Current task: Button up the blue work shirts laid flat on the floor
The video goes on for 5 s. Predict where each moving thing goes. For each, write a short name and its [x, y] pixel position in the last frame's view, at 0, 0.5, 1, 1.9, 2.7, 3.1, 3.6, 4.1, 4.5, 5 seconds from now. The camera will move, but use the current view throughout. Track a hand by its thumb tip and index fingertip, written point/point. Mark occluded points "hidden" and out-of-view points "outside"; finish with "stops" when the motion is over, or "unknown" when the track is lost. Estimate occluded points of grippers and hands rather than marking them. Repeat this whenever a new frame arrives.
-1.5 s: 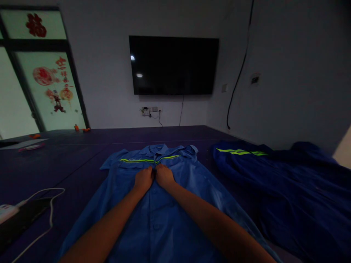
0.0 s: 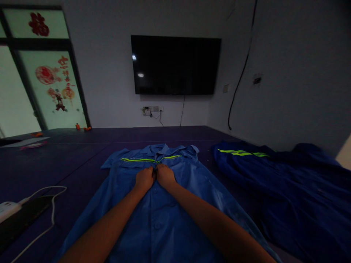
left hand: [153, 173]/[152, 172] [156, 180]/[153, 186] [152, 191]/[152, 195] [154, 190]/[152, 198] [155, 190]/[153, 196] [155, 191]/[153, 195] [155, 188]/[153, 194] [154, 189]/[154, 193] [152, 192]/[156, 190] [152, 191]/[156, 188]
right hand: [159, 171]/[157, 170] [162, 170]/[159, 166] [159, 191]/[156, 192] [157, 193]/[156, 194] [156, 193]/[158, 194] [156, 193]/[158, 195] [157, 191]/[158, 193] [158, 196]/[158, 193] stops

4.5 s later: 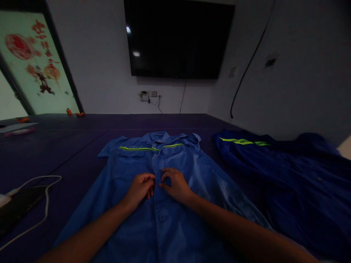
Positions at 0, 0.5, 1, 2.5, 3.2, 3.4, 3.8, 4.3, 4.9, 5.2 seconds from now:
left hand: [154, 182]/[158, 180] [155, 182]/[158, 177] [155, 181]/[159, 180] [155, 185]/[160, 182] [155, 186]/[162, 183] [155, 187]/[162, 187] [155, 188]/[160, 192] [157, 183]/[160, 186] stops

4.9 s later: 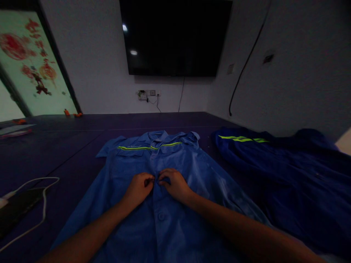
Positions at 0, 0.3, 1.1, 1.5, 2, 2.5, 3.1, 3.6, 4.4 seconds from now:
left hand: [152, 182]/[157, 183] [153, 181]/[157, 185] [154, 182]/[156, 185] [154, 182]/[156, 183] [154, 181]/[158, 183] [156, 184]/[160, 186] [154, 184]/[161, 187] [155, 184]/[158, 185] [153, 184]/[156, 190]

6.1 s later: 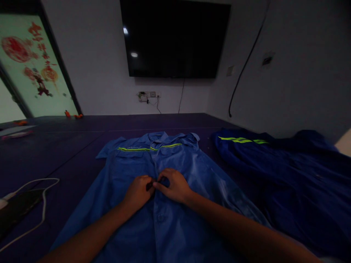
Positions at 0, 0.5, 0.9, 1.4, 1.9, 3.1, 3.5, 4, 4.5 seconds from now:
left hand: [154, 186]/[154, 191] [155, 185]/[157, 188] [154, 185]/[158, 186] [156, 185]/[158, 186] [156, 186]/[158, 186] [171, 201]/[155, 204] [166, 200]/[156, 205] [163, 225]/[157, 219] [162, 216]/[154, 218]
right hand: [155, 185]/[158, 183] [161, 187]/[160, 176] [159, 187]/[161, 185] [161, 188]/[161, 185] [161, 188]/[160, 185] [162, 177]/[163, 177] [163, 172]/[163, 172] [162, 218]/[164, 216] [160, 225]/[163, 221]

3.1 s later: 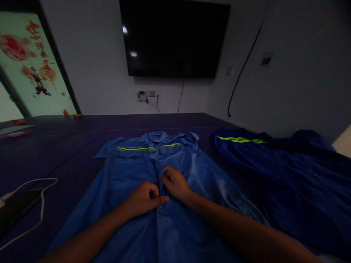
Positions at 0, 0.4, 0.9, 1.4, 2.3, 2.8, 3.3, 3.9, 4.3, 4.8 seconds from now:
left hand: [170, 200]/[154, 204] [166, 199]/[155, 204] [162, 224]/[157, 218] [161, 215]/[153, 217] [160, 220]/[155, 220] [160, 220]/[154, 221] [159, 220]/[155, 222] [158, 220]/[154, 221] [158, 218]/[152, 218] [156, 221]/[154, 219]
right hand: [162, 177]/[162, 176] [162, 172]/[162, 171] [161, 217]/[164, 215] [159, 224]/[163, 220] [160, 230]/[160, 217] [161, 229]/[160, 217] [160, 222]/[162, 221] [161, 223]/[163, 221] [162, 221]/[165, 222] [163, 220]/[165, 221]

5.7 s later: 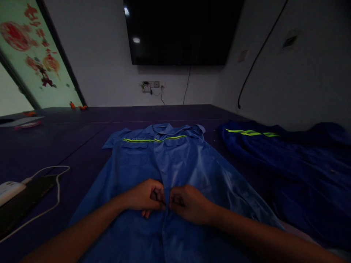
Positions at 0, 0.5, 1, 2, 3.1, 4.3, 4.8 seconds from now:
left hand: [167, 213]/[163, 206] [165, 215]/[163, 207] [167, 214]/[160, 208] [170, 212]/[160, 209] [173, 212]/[161, 209] stops
right hand: [173, 207]/[171, 208] [173, 207]/[171, 207] [174, 207]/[172, 207] [173, 205]/[172, 206] [173, 206]/[173, 205] [166, 206]/[172, 202] [167, 203]/[172, 203]

